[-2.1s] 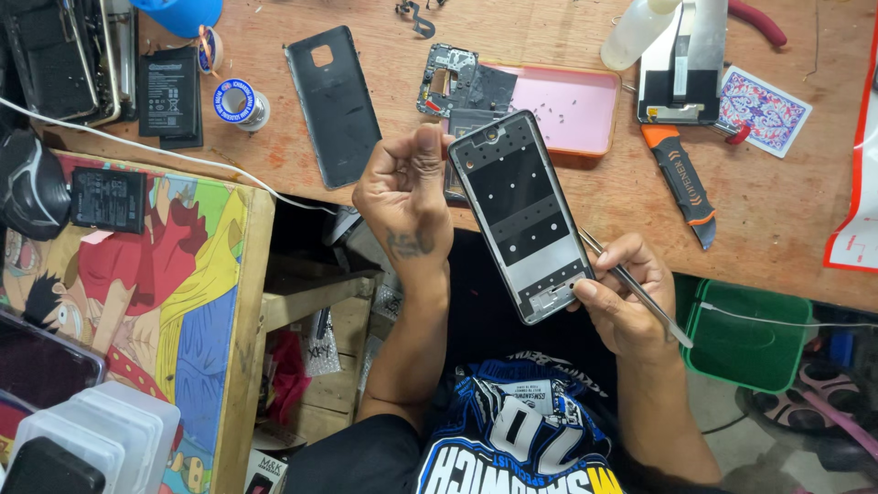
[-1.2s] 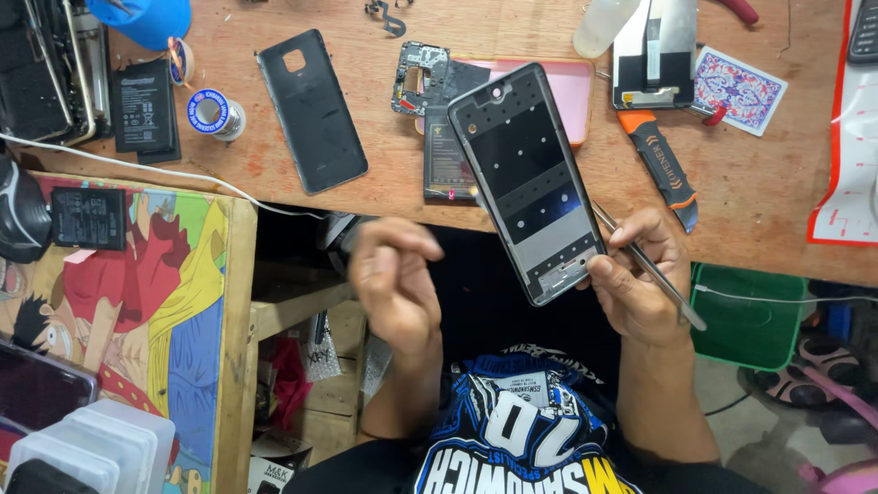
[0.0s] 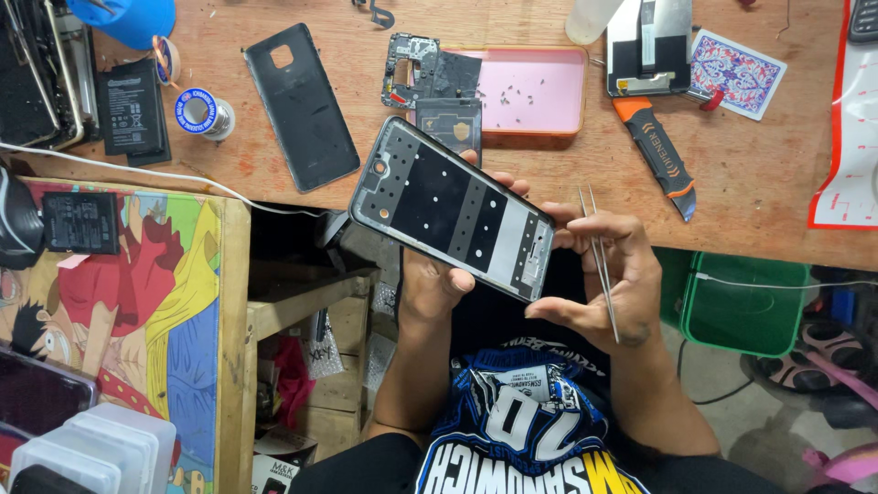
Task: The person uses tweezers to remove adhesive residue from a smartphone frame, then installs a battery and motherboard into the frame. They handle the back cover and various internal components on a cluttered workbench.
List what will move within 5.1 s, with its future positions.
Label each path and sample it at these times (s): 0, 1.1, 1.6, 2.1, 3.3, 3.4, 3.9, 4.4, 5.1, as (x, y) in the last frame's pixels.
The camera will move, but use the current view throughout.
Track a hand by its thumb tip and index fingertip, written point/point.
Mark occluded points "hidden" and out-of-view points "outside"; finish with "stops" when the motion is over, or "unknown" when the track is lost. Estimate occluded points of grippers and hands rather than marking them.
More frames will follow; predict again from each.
smartphone frame: (454, 210) (509, 196) (559, 250) (614, 287) (626, 296) (623, 297) (562, 254) (541, 240) (574, 236)
metal tweezers: (601, 265) (719, 228) (745, 224) (761, 221) (728, 224) (730, 224) (723, 212) (697, 205) (753, 197)
left hand: (474, 286)/(471, 154) (590, 283)/(522, 122) (662, 313)/(572, 161) (714, 295)/(652, 170) (693, 292)/(656, 188) (690, 293)/(651, 191) (650, 318)/(572, 169) (649, 282)/(560, 153) (651, 284)/(585, 157)
right hand: (537, 313)/(581, 225) (643, 275)/(689, 187) (693, 246)/(704, 186) (676, 213)/(700, 193) (648, 209)/(677, 194) (650, 211)/(679, 194) (672, 217)/(681, 178) (650, 213)/(653, 179) (683, 190)/(700, 173)

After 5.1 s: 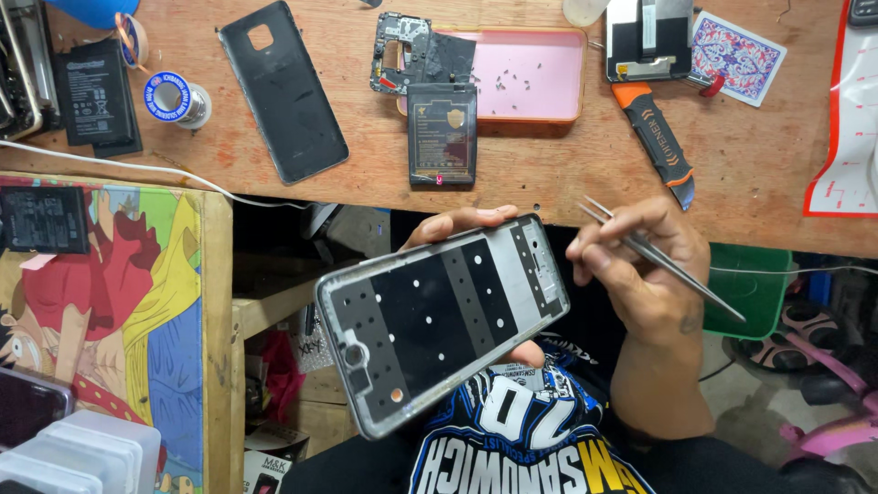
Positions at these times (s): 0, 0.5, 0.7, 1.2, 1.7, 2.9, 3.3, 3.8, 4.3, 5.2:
smartphone frame: (444, 318) (439, 285) (444, 282) (449, 296) (328, 223) (354, 120) (379, 176) (382, 176) (458, 119) (491, 86)
metal tweezers: (663, 261) (618, 214) (604, 212) (587, 234) (608, 218) (544, 242) (559, 253) (536, 255) (593, 244) (617, 232)
left hand: (534, 374)/(455, 226) (514, 299)/(415, 154) (506, 288)/(419, 152) (495, 302)/(418, 171) (440, 282)/(354, 120) (396, 203)/(371, 91) (310, 224)/(445, 147) (303, 228)/(437, 140) (392, 187)/(423, 191) (431, 224)/(420, 183)
right hand: (592, 247)/(609, 230) (530, 211)/(553, 188) (517, 209)/(539, 185) (503, 215)/(531, 199) (524, 182)/(558, 168) (435, 255)/(497, 202) (486, 227)/(543, 196) (470, 246)/(519, 211) (521, 220)/(596, 207) (544, 202)/(623, 187)

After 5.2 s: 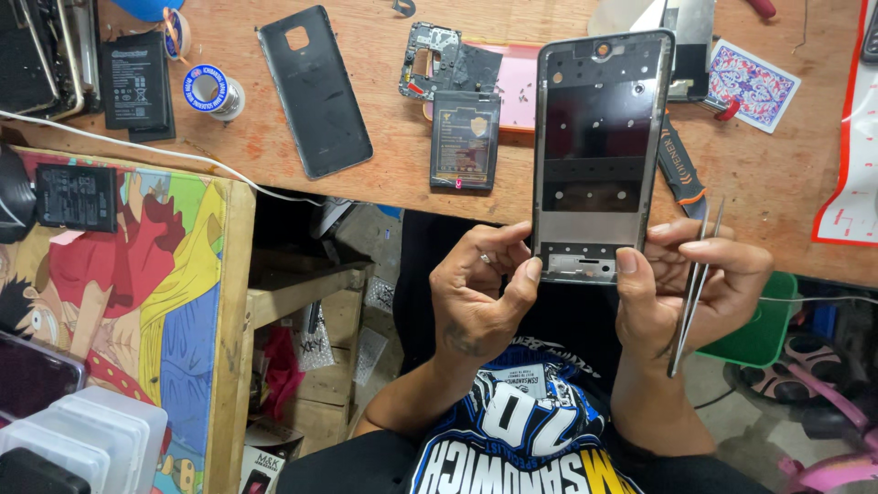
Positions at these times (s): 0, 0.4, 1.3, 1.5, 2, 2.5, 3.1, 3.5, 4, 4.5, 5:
smartphone frame: (598, 159) (568, 171) (539, 195) (540, 195) (529, 200) (521, 218) (522, 233) (523, 234) (526, 227) (525, 234) (494, 248)
metal tweezers: (696, 285) (674, 280) (650, 292) (650, 293) (642, 287) (641, 277) (641, 283) (642, 288) (648, 287) (636, 304) (590, 344)
left hand: (536, 265)/(529, 231) (514, 229)/(505, 231) (491, 210)/(483, 195) (494, 206)/(485, 197) (472, 182)/(473, 214) (449, 173)/(439, 138) (441, 153)/(443, 168) (449, 155)/(444, 164) (446, 170)/(454, 138) (559, 262)/(478, 191) (569, 261)/(484, 192)
right hand: (633, 254)/(702, 249) (611, 257)/(665, 253) (593, 265)/(643, 259) (591, 266)/(639, 259) (585, 266)/(631, 254) (586, 268)/(621, 249) (586, 279)/(620, 251) (586, 278)/(622, 253) (597, 272)/(632, 252) (581, 289)/(619, 264) (538, 335)/(566, 302)

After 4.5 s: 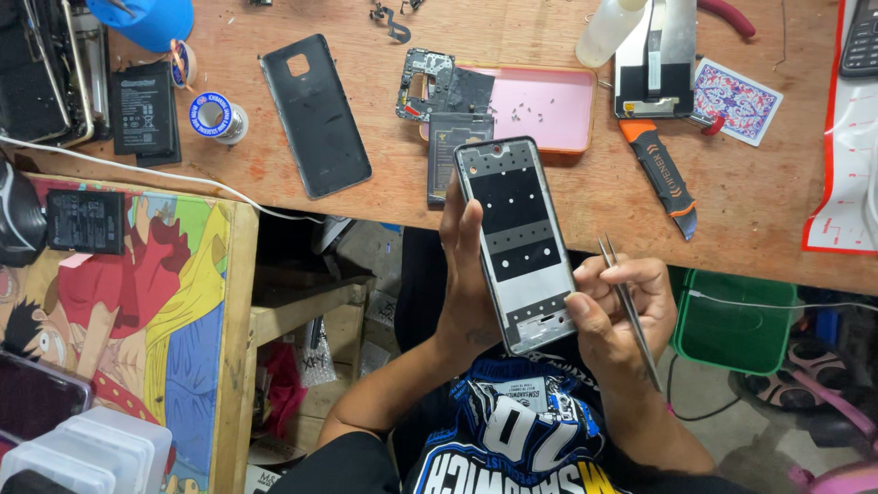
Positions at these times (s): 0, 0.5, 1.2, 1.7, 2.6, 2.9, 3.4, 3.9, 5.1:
smartphone frame: (519, 244) (488, 259) (476, 282) stops
metal tweezers: (630, 310) (585, 351) (597, 288) (588, 280) (582, 278) (583, 282) (581, 283) (581, 277) (592, 271)
left hand: (553, 271)/(471, 204) (562, 270)/(477, 204) (533, 295)/(494, 222) (528, 295)/(495, 224) stops
right hand: (575, 297)/(611, 272) (534, 343)/(560, 310) (563, 258)/(585, 263) (552, 246)/(577, 256) (545, 247)/(573, 258) (546, 248)/(570, 261) (546, 248)/(573, 263) (548, 242)/(575, 259) (555, 232)/(577, 247)

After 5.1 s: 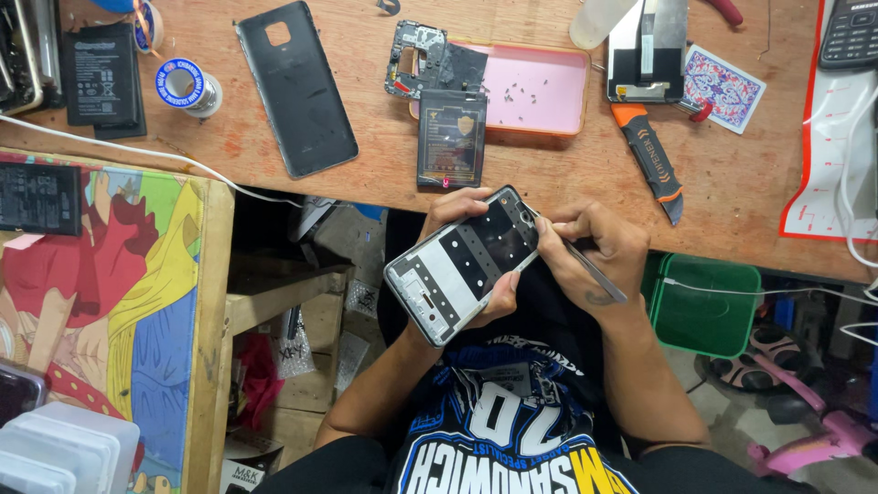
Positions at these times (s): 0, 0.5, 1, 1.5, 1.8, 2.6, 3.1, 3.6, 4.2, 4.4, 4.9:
smartphone frame: (464, 265) (458, 263) (439, 272) (447, 268) (463, 270) stops
metal tweezers: (575, 254) (599, 222) (607, 222) (615, 250) (597, 275) (575, 272) (577, 272) (579, 273) (583, 275) (591, 281) (589, 294)
left hand: (509, 276)/(481, 209) (499, 275)/(475, 204) (492, 290)/(462, 213) (501, 274)/(463, 195) (511, 272)/(474, 199) (510, 272)/(475, 208) stops
right hand: (539, 215)/(560, 230) (558, 195)/(576, 192) (561, 207)/(559, 189) (583, 233)/(582, 188) (551, 253)/(568, 236) (530, 250)/(550, 249) (533, 251)/(553, 250) (538, 252)/(555, 251) (540, 252)/(559, 251) (543, 257)/(566, 256) (548, 262)/(575, 270)

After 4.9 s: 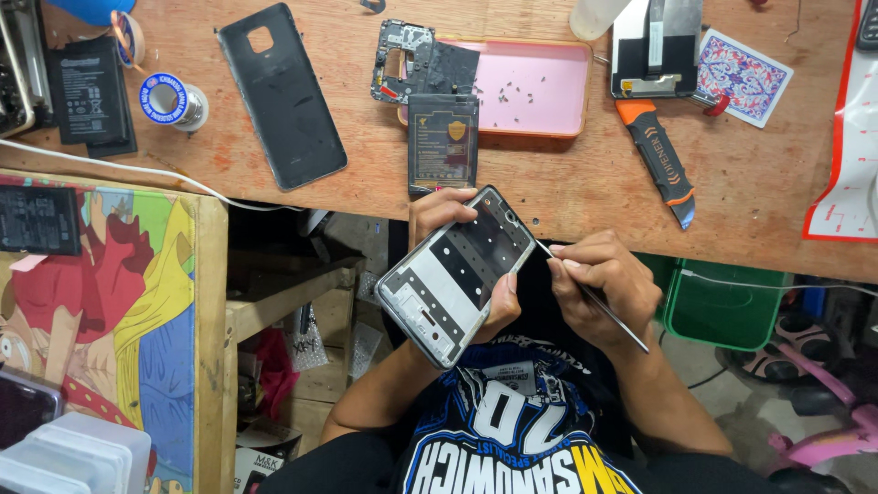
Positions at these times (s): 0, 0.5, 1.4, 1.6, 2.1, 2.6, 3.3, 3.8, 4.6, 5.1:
smartphone frame: (456, 276) (455, 274) (453, 272) (452, 272) (452, 273) (451, 273) (467, 255) (460, 240) (481, 226) (470, 199)
metal tweezers: (590, 292) (575, 287) (572, 282) (577, 278) (576, 277) (573, 280) (650, 247) (671, 239) (804, 17) (766, 22)
left hand: (506, 275)/(467, 214) (505, 273)/(466, 212) (504, 275)/(462, 212) (505, 271)/(461, 211) (506, 273)/(464, 212) (504, 275)/(462, 213) (482, 274)/(520, 211) (460, 262)/(525, 210) (579, 246)/(510, 136) (580, 230)/(498, 108)
right hand: (547, 259)/(575, 268) (534, 247)/(560, 262) (530, 239)/(555, 257) (532, 239)/(557, 256) (537, 239)/(559, 253) (529, 247)/(554, 256) (595, 239)/(619, 225) (626, 242)/(630, 230) (729, 87)/(778, 37) (744, 57)/(783, 26)

